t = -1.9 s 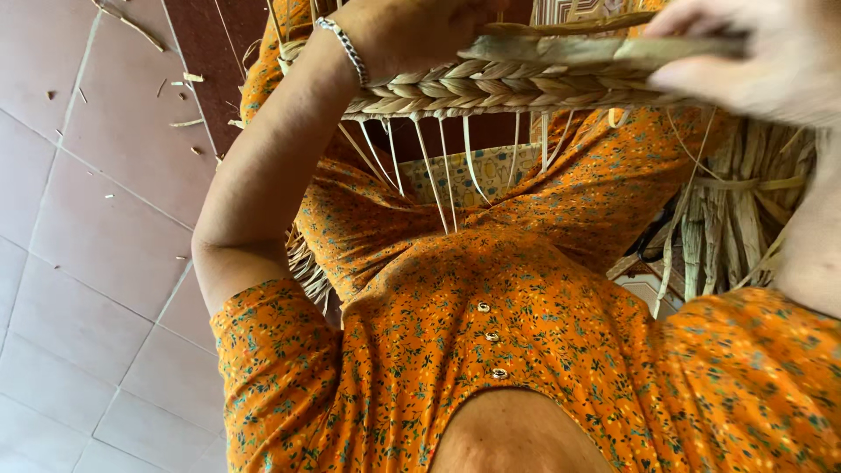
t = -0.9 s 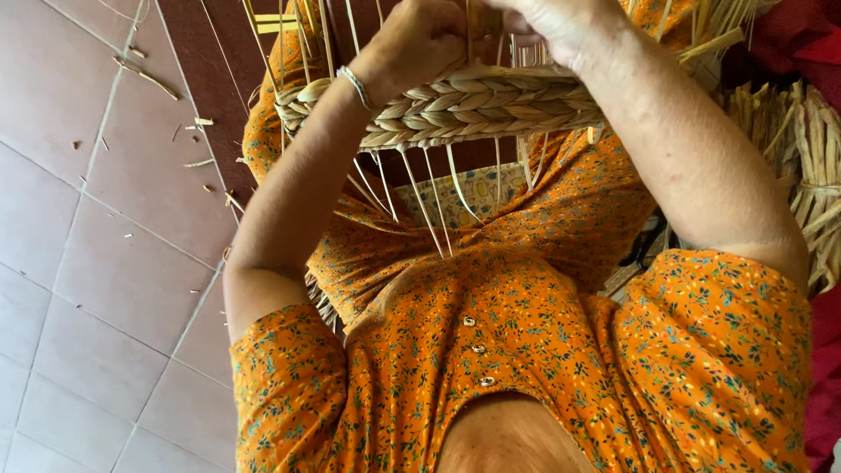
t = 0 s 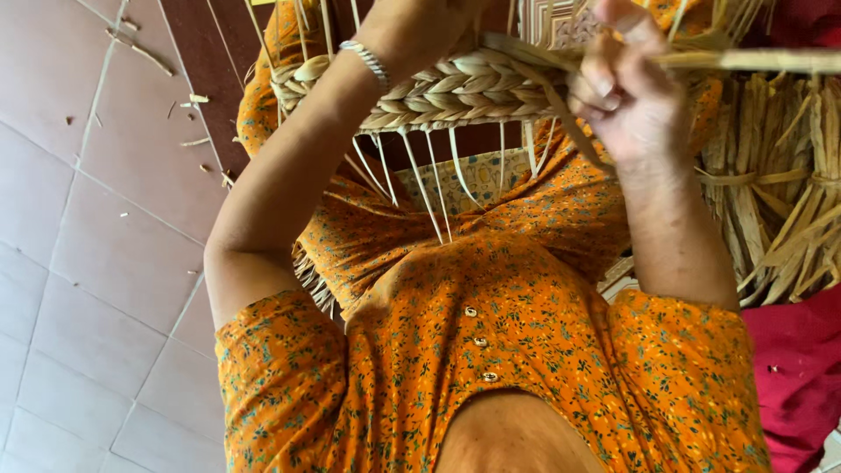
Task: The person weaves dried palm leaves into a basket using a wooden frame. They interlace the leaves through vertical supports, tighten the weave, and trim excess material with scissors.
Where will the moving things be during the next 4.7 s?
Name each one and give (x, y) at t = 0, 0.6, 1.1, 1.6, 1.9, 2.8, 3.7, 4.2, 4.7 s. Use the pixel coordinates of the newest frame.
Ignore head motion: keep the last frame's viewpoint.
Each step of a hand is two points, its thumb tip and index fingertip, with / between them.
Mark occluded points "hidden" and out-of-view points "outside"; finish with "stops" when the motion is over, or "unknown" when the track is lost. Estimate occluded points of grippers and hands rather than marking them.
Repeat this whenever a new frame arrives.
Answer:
partly woven basket on a frame: (473, 85) (470, 77) (480, 78) (481, 72) (484, 77) (484, 69) (474, 73) (466, 74) (491, 73)
dried palm leaf weaving strands: (670, 60) (697, 63) (720, 81) (655, 45) (577, 49) (560, 51) (591, 92) (587, 97) (580, 88)
left hand: (460, 8)/(455, 12) (409, 36)/(412, 37) (446, 43)/(436, 48) outside (478, 11)/(483, 12) (504, 25)/(491, 21) outside (482, 3)/outside (512, 21)/(506, 12)
right hand: (643, 53)/(609, 32) (672, 38)/(665, 52) (690, 53)/(682, 57) (615, 117)/(630, 108) (604, 42)/(609, 61) (533, 18)/(562, 6) unknown

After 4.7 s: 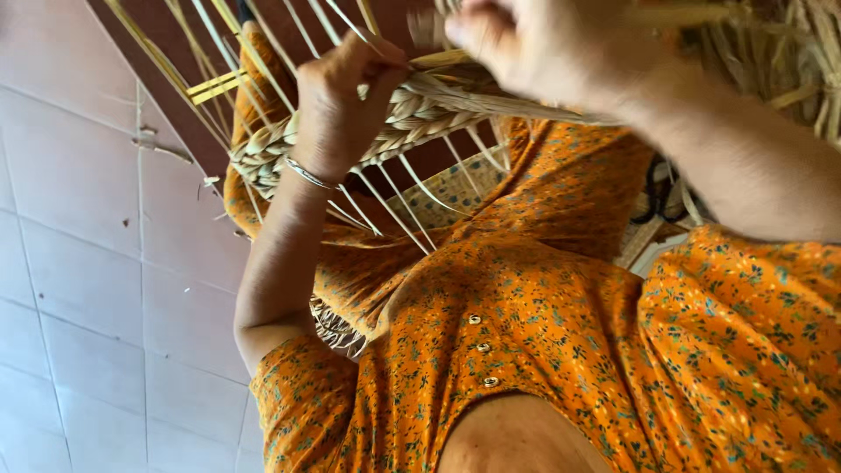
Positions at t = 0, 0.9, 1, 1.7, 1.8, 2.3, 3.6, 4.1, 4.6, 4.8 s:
dried palm leaf weaving strands: (486, 102) (455, 109) (462, 115) (496, 61) (481, 60) (467, 71) (511, 62) (512, 59) (506, 72) (498, 76)
left hand: (405, 61)/(395, 57) (398, 81)/(389, 74) (401, 66)/(389, 60) (427, 17)/(426, 25) (420, 36)/(431, 35) (454, 77)/(426, 70) (441, 19)/(450, 12) (487, 81)/(452, 63) (456, 50)/(452, 49) (451, 33)/(438, 31)
right hand: (454, 45)/(480, 46) (430, 60)/(450, 55) (432, 58)/(449, 46) (482, 52)/(490, 61) (487, 52)/(496, 60) (466, 1)/outside (518, 98)/(544, 73) unknown

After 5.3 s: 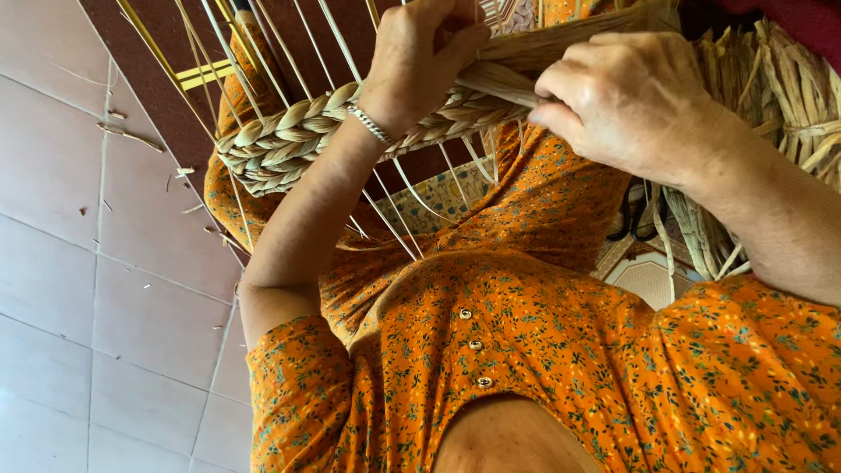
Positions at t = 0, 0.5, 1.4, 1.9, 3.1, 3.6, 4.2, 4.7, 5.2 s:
partly woven basket on a frame: (407, 121) (396, 112) (389, 112) (386, 118) (381, 110) (366, 106) (371, 105) (369, 109) (364, 110)
dried palm leaf weaving strands: (526, 66) (502, 65) (526, 61) (545, 62) (542, 15) (510, 27) (511, 22) (503, 37) (500, 30)
left hand: (479, 29)/(473, 21) (499, 86)/(481, 54) (477, 25)/outside (482, 22)/(480, 26) (496, 50)/(512, 21) (461, 15)/(479, 10) (489, 37)/(504, 26) (480, 69)/(483, 67) (479, 32)/(477, 21)
right hand: (531, 119)/(558, 98) (545, 11)/(559, 29) (522, 67)/(559, 67) (560, 101)/(572, 68) (539, 21)/(558, 2) (526, 23)/(559, 11) (499, 55)/(515, 2) (517, 18)/(529, 11) (515, 34)/(530, 14)

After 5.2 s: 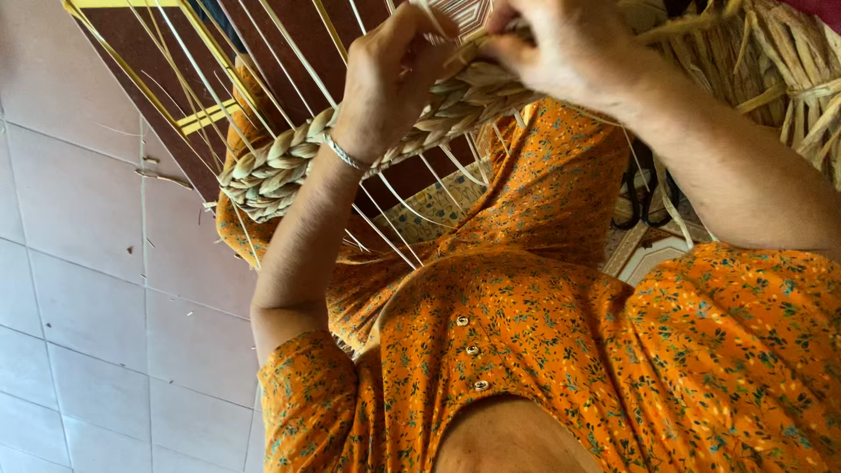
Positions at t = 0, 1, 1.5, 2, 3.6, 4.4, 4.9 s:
partly woven basket on a frame: (348, 134) (348, 130) (353, 132) (354, 131) (357, 126) (374, 123) (379, 130)
dried palm leaf weaving strands: (470, 46) (536, 58) (536, 52) (554, 40) (533, 4) (520, 48) (557, 16)
left hand: (449, 50)/(446, 40) (488, 14)/(483, 3) (524, 78)/(503, 53) (498, 47)/(487, 34) (523, 38)/(503, 15) (542, 39)/(541, 23) (530, 38)/(522, 29)
right hand: (486, 48)/(498, 28) (555, 82)/(577, 70) unknown

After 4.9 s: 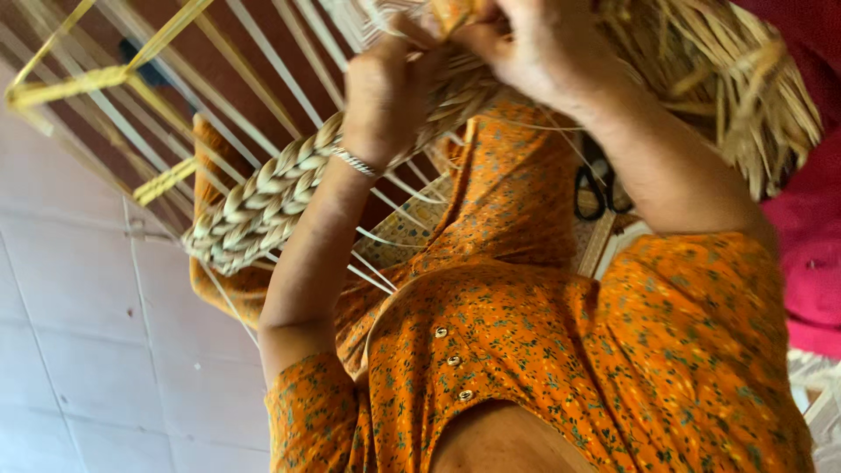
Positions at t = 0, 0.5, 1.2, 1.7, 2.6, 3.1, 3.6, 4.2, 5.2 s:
partly woven basket on a frame: (309, 164) (323, 174) (315, 173) (298, 183) (298, 180) (304, 183) (305, 177) (306, 171) (289, 174)
dried palm leaf weaving strands: (453, 26) (449, 94) (488, 101) (460, 104) (463, 95) (480, 87) (455, 76) (469, 82) (469, 64)
left hand: (435, 51)/(425, 44) (417, 83)/(414, 65) (419, 86)/(415, 66) (409, 109)/(400, 104) (405, 82)/(346, 28) (426, 104)/(430, 81) (428, 82)/(417, 36) (414, 64)/(413, 40) (397, 63)/(407, 45)
right hand: (464, 31)/(483, 24) (458, 91)/(481, 96) (574, 23)/(584, 30) (473, 33)/(496, 43) (490, 103)/(513, 86) (540, 83)/(544, 70) unknown

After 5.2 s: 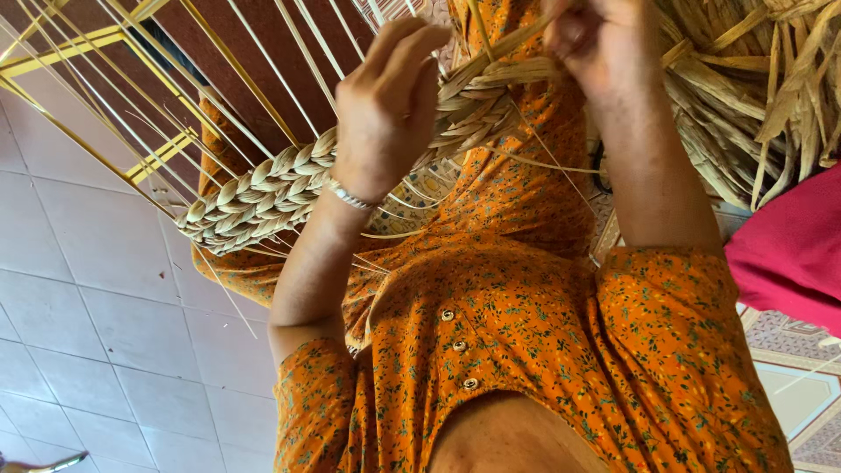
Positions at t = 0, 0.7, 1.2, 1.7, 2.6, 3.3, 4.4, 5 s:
partly woven basket on a frame: (315, 160) (329, 151) (332, 153) (323, 155) (321, 151) (324, 155) (325, 153) (300, 166)
dried palm leaf weaving strands: (513, 55) (488, 57) (467, 70) (463, 61) (470, 72) (463, 89) (443, 65) (432, 52)
left hand: (431, 56)/(443, 38) (460, 58)/(475, 57) (443, 78)/(459, 66) (436, 83)/(452, 66) (452, 53)/(452, 14) (453, 48)/(450, 26) (443, 94)/(430, 57) (405, 90)/(403, 101)
right hand: outside (543, 95)/(535, 83) unknown

